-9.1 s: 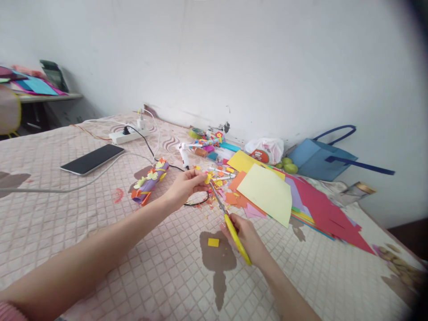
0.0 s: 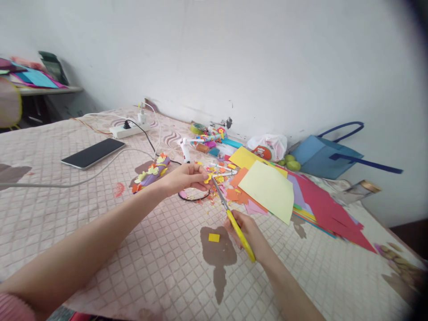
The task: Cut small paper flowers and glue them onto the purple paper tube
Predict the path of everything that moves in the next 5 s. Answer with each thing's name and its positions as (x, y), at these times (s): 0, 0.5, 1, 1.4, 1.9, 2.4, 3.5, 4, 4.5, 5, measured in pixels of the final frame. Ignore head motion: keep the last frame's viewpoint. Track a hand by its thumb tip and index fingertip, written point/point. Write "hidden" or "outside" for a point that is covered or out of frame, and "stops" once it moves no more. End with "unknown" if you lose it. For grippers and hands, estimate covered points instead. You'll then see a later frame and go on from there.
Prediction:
yellow and red scissors: hidden (229, 215) (231, 215) (232, 214) (246, 204) stops
small yellow paper flower: (209, 177) (208, 178) (208, 179) (208, 180) (223, 215) (228, 218) (227, 208) (222, 209) (195, 186) (195, 186)
left hand: (211, 178)/(208, 179) (209, 178)/(206, 179) (209, 179)/(206, 179) (210, 181)/(206, 180) (230, 214)/(221, 207) (232, 226)/(228, 214) (228, 210)/(223, 204) (223, 201)/(214, 206) (193, 180)/(190, 185) (217, 229)/(214, 226)

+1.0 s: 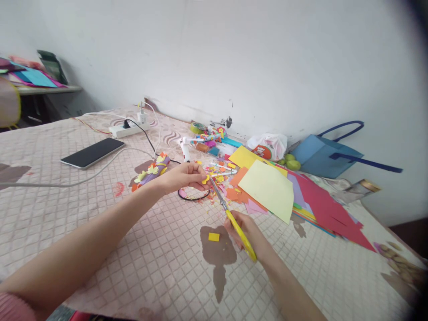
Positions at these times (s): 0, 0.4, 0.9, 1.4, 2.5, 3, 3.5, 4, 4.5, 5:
yellow and red scissors: (231, 214) (232, 213) (246, 203) (247, 202) (244, 203) (243, 202) (243, 202) (244, 202) (243, 202) (239, 204)
small yellow paper flower: (207, 178) (207, 179) (223, 214) (228, 217) (227, 207) (222, 208) (194, 186) stops
small yellow paper rectangle: (214, 236) (214, 236) (214, 236) (214, 236) (214, 236) (214, 236) (214, 236) (214, 236) (221, 223) (223, 216)
left hand: (209, 179)/(205, 179) (210, 180)/(206, 180) (230, 214)/(220, 206) (231, 225)/(228, 213) (228, 209)/(223, 204) (223, 200)/(214, 205) (193, 180)/(190, 184) (217, 228)/(214, 225) (219, 225)/(215, 225) (221, 217)/(219, 218)

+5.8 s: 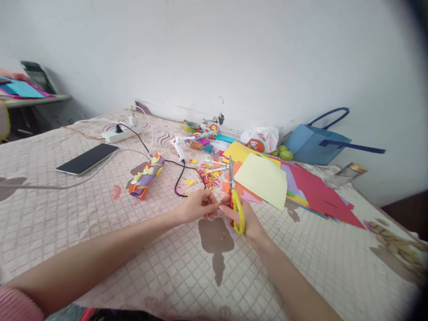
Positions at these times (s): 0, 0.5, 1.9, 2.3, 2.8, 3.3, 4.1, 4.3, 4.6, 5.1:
yellow and red scissors: (234, 194) (238, 194) (227, 203) (223, 205) stops
small yellow paper rectangle: (219, 204) (219, 205) (207, 176) (204, 172) stops
left hand: (222, 207)/(216, 208) (222, 202)/(216, 208) (209, 177)/(205, 180) (206, 173)/(203, 175) (206, 174)/(203, 176) (207, 174)/(202, 177) (206, 173)/(203, 175) (205, 172)/(203, 174) stops
right hand: (218, 207)/(223, 204) (221, 203)/(226, 201) (219, 206)/(220, 213) (216, 211)/(221, 218) stops

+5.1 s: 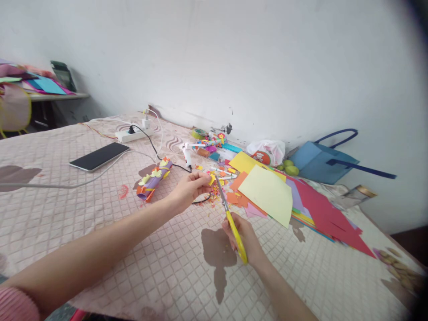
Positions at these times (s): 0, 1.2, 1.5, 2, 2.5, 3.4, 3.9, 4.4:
yellow and red scissors: (229, 216) (231, 216) (231, 216) (231, 214) (241, 210) (245, 208) (247, 208) (230, 216)
small yellow paper rectangle: (213, 179) (213, 181) (213, 181) (213, 182) (220, 193) (227, 212) (225, 217) (215, 182)
left hand: (212, 178)/(210, 179) (213, 180)/(209, 182) (213, 180)/(209, 181) (214, 180)/(210, 182) (223, 193)/(217, 195) (229, 213)/(225, 213) (230, 214)/(223, 215) (217, 183)/(211, 186)
right hand: (221, 219)/(227, 230) (226, 220)/(230, 231) (225, 220)/(229, 231) (227, 218)/(230, 229) (231, 211)/(232, 222) (231, 211)/(232, 215) (230, 212)/(234, 213) (222, 218)/(228, 228)

